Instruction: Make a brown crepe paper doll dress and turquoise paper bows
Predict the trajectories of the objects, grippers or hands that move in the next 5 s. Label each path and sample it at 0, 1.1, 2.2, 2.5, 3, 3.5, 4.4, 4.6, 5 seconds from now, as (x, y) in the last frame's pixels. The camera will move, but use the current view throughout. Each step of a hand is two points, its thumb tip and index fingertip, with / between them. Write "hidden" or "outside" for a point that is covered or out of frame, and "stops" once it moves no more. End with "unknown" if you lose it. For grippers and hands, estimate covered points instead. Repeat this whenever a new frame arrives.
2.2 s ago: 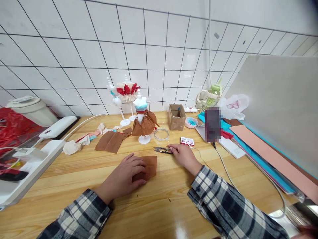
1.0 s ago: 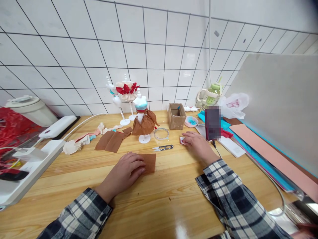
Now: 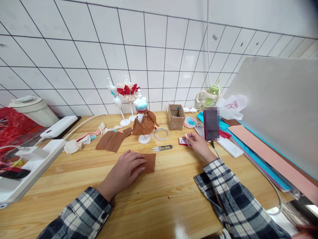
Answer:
thin double-sided tape strip: (187, 139) (151, 159) (150, 165) (150, 167) (153, 167) stops
white tape backing strip: hidden hidden hidden hidden (158, 160) (168, 146) (176, 116) (174, 116) (173, 116)
left hand: (143, 168)/(147, 163) (146, 162)/(148, 167) (150, 168)/(152, 170) (151, 169)/(152, 171) (149, 170)/(154, 171) (146, 170)/(150, 171) (150, 170)/(154, 172) stops
right hand: (186, 137)/(186, 139) (156, 161)/(154, 152) (154, 168)/(152, 168) (154, 168)/(153, 170) (160, 155)/(161, 156) (172, 140)/(174, 142) (181, 114)/(178, 110) (180, 115)/(178, 114) (183, 115)/(178, 111)

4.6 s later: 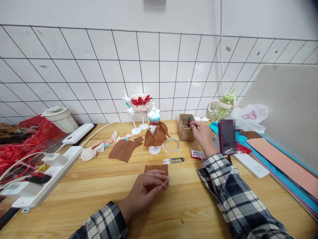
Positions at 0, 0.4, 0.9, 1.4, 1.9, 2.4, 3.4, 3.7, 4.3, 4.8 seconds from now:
brown crepe paper piece: (157, 171) (157, 171) (157, 171) (157, 171) (158, 178) (157, 173) stops
thin double-sided tape strip: (166, 181) (166, 181) (159, 177) (163, 178) (167, 171) (164, 170) (159, 167) (159, 169) stops
left hand: (163, 188)/(167, 189) (162, 187)/(167, 189) (155, 184)/(158, 187) (158, 183)/(160, 187) (148, 180)/(155, 175) (160, 190)/(164, 191) (161, 185)/(163, 185) (162, 185)/(163, 185) stops
right hand: (194, 126)/(190, 124) (196, 125)/(191, 121) (173, 171)/(167, 168) (168, 178)/(169, 178) (177, 174)/(175, 175) (167, 185)/(162, 165) (167, 185)/(162, 169) (167, 183)/(162, 172) stops

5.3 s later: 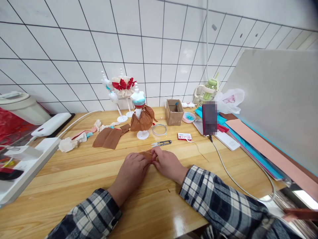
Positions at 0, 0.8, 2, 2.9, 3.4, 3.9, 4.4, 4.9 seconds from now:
brown crepe paper piece: (147, 156) (148, 157) (149, 159) (150, 160) (142, 158) (140, 156) (143, 153) (141, 153)
left hand: (149, 164)/(152, 163) (149, 163)/(152, 163) (150, 163)/(152, 164) (149, 163)/(152, 164) (144, 158)/(141, 155) (135, 150)/(135, 145) (139, 157)/(139, 145) (139, 158)/(137, 142)
right hand: (155, 162)/(151, 155) (155, 162)/(152, 156) (154, 162)/(152, 154) (155, 161)/(153, 156) (157, 157)/(156, 153) (157, 154)/(159, 150) (160, 150)/(162, 148) (157, 153)/(164, 147)

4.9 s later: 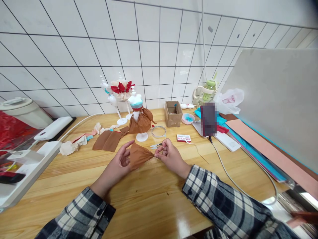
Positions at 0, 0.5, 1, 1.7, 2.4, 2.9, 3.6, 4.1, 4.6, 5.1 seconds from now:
brown crepe paper piece: (139, 156) (138, 166) (140, 166) (145, 167) (134, 172) (140, 167) (140, 168) (140, 168) (139, 172) (142, 166)
left hand: (137, 161)/(136, 144) (134, 155)/(138, 153) (143, 168)/(144, 158) (143, 167)/(150, 164) (140, 157)/(141, 158) (145, 161)/(146, 163) (145, 163)/(147, 163) (143, 160)/(145, 162) (146, 161)/(148, 167) (146, 165)/(149, 163)
right hand: (156, 155)/(163, 149) (153, 160)/(154, 159) (154, 160)/(154, 159) (150, 165)/(151, 166) (146, 163)/(151, 163) (145, 162)/(152, 166) stops

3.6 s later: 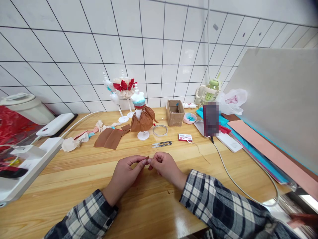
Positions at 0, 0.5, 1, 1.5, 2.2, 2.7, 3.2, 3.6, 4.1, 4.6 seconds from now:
brown crepe paper piece: (141, 166) (141, 166) (140, 170) (143, 164) (150, 170) (150, 171) (146, 162) (146, 164) (145, 164) (144, 166)
left hand: (146, 161)/(148, 161) (145, 158)/(146, 160) (147, 160)/(149, 165) (147, 163)/(150, 161) (144, 170)/(149, 173) (145, 173)/(149, 176) (147, 161)/(148, 168) (149, 163)/(151, 162) (148, 163)/(147, 167) (148, 159)/(146, 164)
right hand: (148, 160)/(155, 166) (148, 161)/(154, 165) (148, 161)/(154, 165) (148, 159)/(154, 165) (150, 168)/(152, 168) (153, 165)/(153, 166) (150, 168)/(151, 169) (149, 164)/(151, 165) (149, 163)/(151, 165) (146, 166)/(149, 167)

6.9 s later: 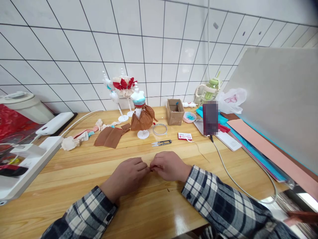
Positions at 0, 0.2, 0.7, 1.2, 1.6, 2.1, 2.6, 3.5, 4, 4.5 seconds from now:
brown crepe paper piece: (150, 169) (148, 164) (148, 163) (149, 164) (147, 169) (139, 175) (137, 169) (143, 162) (147, 165) (144, 168)
left hand: (144, 172)/(149, 174) (144, 166)/(146, 166) (145, 167)/(146, 167) (146, 167)/(147, 167) (149, 168)/(148, 173) (149, 169)/(148, 172) (144, 162)/(142, 164) (146, 165)/(147, 161) (149, 164)/(147, 164) (149, 164)/(148, 164)
right hand: (153, 169)/(151, 170) (156, 160)/(147, 151) (151, 164)/(147, 147) (152, 164)/(150, 164) (153, 168)/(148, 166) (149, 171)/(148, 167) (152, 163)/(147, 149) (152, 162)/(150, 142) (151, 162)/(150, 148) (151, 158)/(150, 156)

